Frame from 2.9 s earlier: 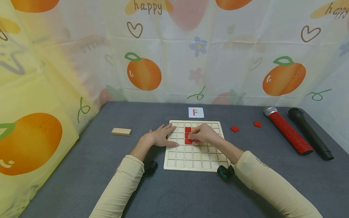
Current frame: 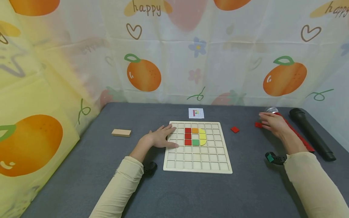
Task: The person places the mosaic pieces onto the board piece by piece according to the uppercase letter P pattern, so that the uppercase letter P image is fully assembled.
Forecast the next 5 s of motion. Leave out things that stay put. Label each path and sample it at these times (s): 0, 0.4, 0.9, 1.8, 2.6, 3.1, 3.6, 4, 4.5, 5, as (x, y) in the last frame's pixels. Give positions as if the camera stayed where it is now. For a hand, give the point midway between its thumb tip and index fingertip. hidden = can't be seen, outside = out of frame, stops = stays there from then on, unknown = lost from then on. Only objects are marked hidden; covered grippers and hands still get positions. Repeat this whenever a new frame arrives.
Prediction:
red square tile: (258, 125) (257, 125) (253, 126) (253, 125) (237, 120) (219, 124) (202, 133) (192, 138) (190, 144) (190, 147)
right hand: (252, 113) (255, 114) (250, 119) (247, 124) (233, 119) (216, 123) (199, 131) (190, 137) (187, 142) (186, 144)

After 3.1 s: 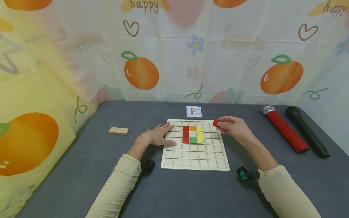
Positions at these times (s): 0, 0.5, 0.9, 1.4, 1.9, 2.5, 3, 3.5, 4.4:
red square tile: (216, 123) (199, 131) (190, 137) (187, 143) (188, 145) (186, 146) stops
right hand: (214, 122) (197, 130) (187, 135) (184, 141) (184, 142) (184, 144) (184, 144) (185, 143) (191, 132)

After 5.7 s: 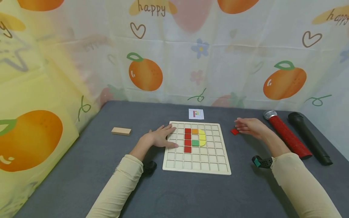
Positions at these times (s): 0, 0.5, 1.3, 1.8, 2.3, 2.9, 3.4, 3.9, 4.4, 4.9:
red square tile: (234, 131) (234, 131) (234, 130) (235, 130) (239, 128) (233, 129) (225, 133) (215, 141) (206, 148) (197, 154)
right hand: (232, 119) (232, 122) (228, 128) (229, 129) (234, 127) (229, 128) (221, 134) (211, 140) (203, 147) (193, 153)

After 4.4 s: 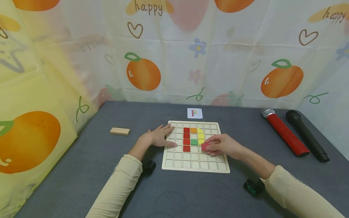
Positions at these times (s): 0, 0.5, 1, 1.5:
red square tile: (205, 147) (195, 154) (189, 155) (187, 155)
right hand: (202, 146) (192, 152) (186, 153) (184, 155)

